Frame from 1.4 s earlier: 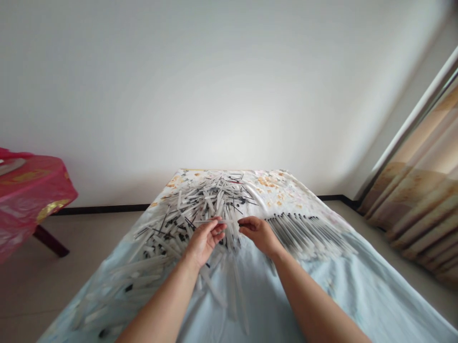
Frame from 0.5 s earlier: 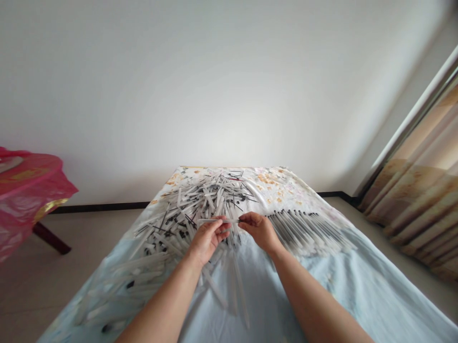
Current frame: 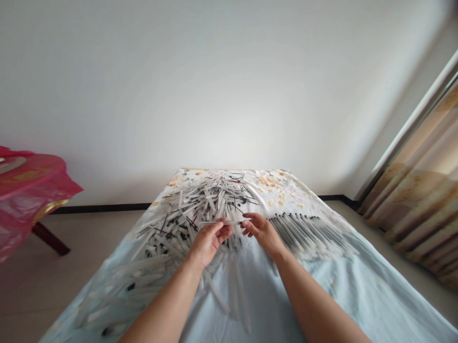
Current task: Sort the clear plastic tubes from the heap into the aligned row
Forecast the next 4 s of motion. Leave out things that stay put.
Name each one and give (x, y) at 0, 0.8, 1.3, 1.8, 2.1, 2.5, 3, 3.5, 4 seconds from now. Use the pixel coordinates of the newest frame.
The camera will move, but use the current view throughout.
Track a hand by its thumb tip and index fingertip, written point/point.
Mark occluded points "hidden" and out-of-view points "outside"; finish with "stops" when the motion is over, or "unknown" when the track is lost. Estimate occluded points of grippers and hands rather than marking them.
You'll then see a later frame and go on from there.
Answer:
clear plastic pen tube: (220, 224) (220, 223) (220, 224) (220, 223) (220, 224) (206, 221) (197, 221) (204, 212) (223, 215)
left hand: (224, 225)/(226, 220) (224, 225)/(226, 221) (224, 226)/(227, 221) (225, 226)/(227, 220) (225, 226)/(228, 221) (204, 213)/(205, 215) (197, 212)/(206, 212) (204, 212)/(210, 209) (225, 221)/(225, 216)
right hand: (244, 222)/(242, 218) (243, 225)/(242, 222) (243, 224)/(241, 228) (243, 224)/(241, 222) (243, 224)/(241, 227) (231, 241)/(227, 237) (224, 244)/(219, 235) (211, 247)/(206, 241) (248, 209)/(246, 209)

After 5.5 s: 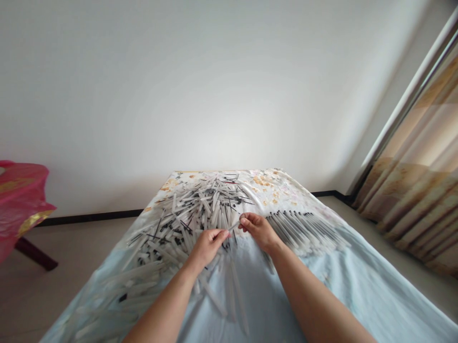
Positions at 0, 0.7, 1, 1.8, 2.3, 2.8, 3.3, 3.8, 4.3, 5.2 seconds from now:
clear plastic pen tube: (228, 232) (233, 234) (272, 240) hidden hidden hidden hidden hidden hidden hidden
clear plastic pen tube: hidden hidden hidden hidden hidden (201, 218) (202, 219) (204, 219) (197, 208) (205, 216)
left hand: (229, 232)/(232, 239) (230, 232)/(233, 232) (217, 225)/(219, 221) (216, 229)/(219, 226) (217, 227)/(219, 225) (208, 219)/(209, 221) (207, 219)/(208, 220) (209, 219)/(209, 220) (201, 207)/(200, 209) (210, 215)/(208, 215)
right hand: (241, 220)/(240, 224) (241, 234)/(238, 231) (272, 237)/(264, 225) (229, 228)/(230, 223) (230, 235)/(228, 227) (229, 237)/(228, 234) (236, 231)/(239, 231) (231, 235)/(235, 235) (241, 216)/(239, 217) (244, 223)/(238, 221)

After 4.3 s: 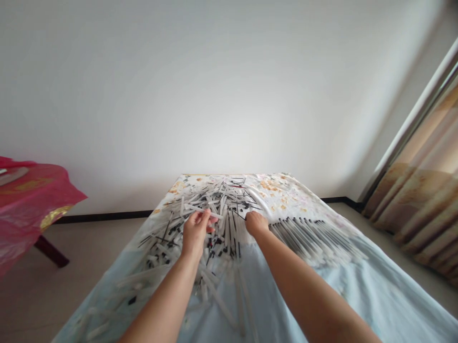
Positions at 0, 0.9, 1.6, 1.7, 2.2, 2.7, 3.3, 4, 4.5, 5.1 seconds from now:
clear plastic pen tube: (207, 212) (214, 220) (220, 222) (224, 224) (221, 223) (219, 223) stops
left hand: (211, 211)/(210, 213) (219, 219)/(217, 219) (230, 223)/(226, 221) (234, 225)/(231, 223) (231, 224)/(228, 222) (224, 223)/(221, 222) stops
right hand: (249, 221)/(247, 222) (254, 229)/(247, 226) (256, 224)/(252, 217) (254, 222)/(250, 211) (255, 219)/(250, 214) (246, 220)/(242, 214) (241, 209)/(239, 206) (245, 246)/(237, 240) (248, 265)/(248, 268) (252, 259)/(243, 255)

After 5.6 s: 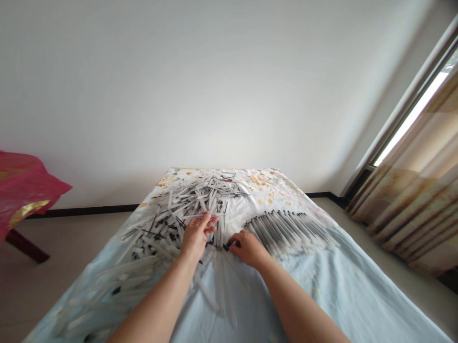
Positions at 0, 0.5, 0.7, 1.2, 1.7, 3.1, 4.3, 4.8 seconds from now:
clear plastic pen tube: (203, 216) (206, 218) (208, 219) (214, 220) (217, 220) (214, 221) (208, 218) (220, 223)
small black pen tip: (230, 246) (237, 224) (237, 222) (235, 221) (238, 221) (236, 220) hidden hidden
left hand: (211, 216)/(209, 214) (215, 218)/(213, 216) (217, 219)/(215, 217) (221, 220)/(219, 219) (223, 221)/(222, 218) (223, 221)/(222, 219) (214, 216)/(214, 216) (222, 222)/(227, 222)
right hand: (233, 248)/(228, 245) (237, 226)/(238, 225) (238, 224)/(239, 222) (236, 223)/(237, 221) (242, 216)/(238, 231) (239, 219)/(236, 226) (224, 245)/(221, 239) (245, 213)/(242, 210)

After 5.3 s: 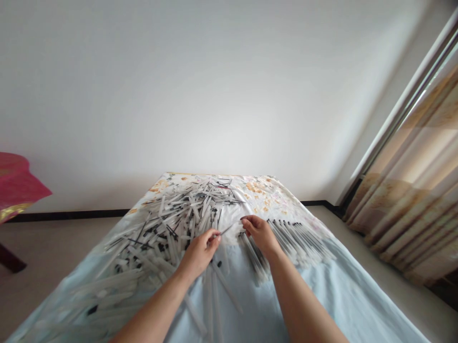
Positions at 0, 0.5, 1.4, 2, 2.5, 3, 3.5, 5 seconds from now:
clear plastic pen tube: (221, 233) (221, 237) (228, 238) (284, 245) hidden hidden hidden hidden
thin black pen refill: hidden hidden hidden hidden hidden hidden (223, 237) (218, 229)
left hand: (221, 239)/(222, 236) (221, 241)/(226, 238) (225, 241)/(227, 242) (218, 236)/(221, 232) (212, 238)/(212, 240) (211, 239)/(211, 243) (215, 237)/(218, 237) (193, 225)/(198, 218)
right hand: (242, 220)/(241, 222) (237, 229)/(236, 233) (240, 229)/(237, 218) (275, 236)/(271, 233) (266, 243)/(263, 236) (225, 251)/(228, 243) (224, 235)/(221, 234) (227, 230)/(223, 229)

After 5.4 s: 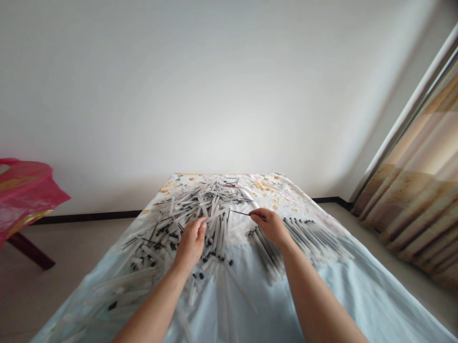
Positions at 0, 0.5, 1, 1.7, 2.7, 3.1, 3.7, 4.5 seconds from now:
clear plastic pen tube: (208, 220) (213, 224) (223, 231) (214, 228) (214, 228) (217, 228) (222, 226) (223, 227)
thin black pen refill: (244, 213) (244, 219) (229, 230) hidden hidden hidden hidden hidden
small black pen tip: (231, 262) (231, 262) (231, 262) (231, 261) (238, 235) (238, 233) (241, 217) (240, 219)
left hand: (205, 224)/(208, 219) (209, 228)/(212, 224) (221, 234)/(224, 232) (215, 230)/(219, 228) stops
right hand: (254, 215)/(250, 215) (255, 219)/(251, 218) (246, 220)/(239, 209) (234, 265)/(228, 261) (242, 236)/(235, 235) (241, 234)/(236, 233) (243, 217)/(241, 215) (242, 220)/(240, 217)

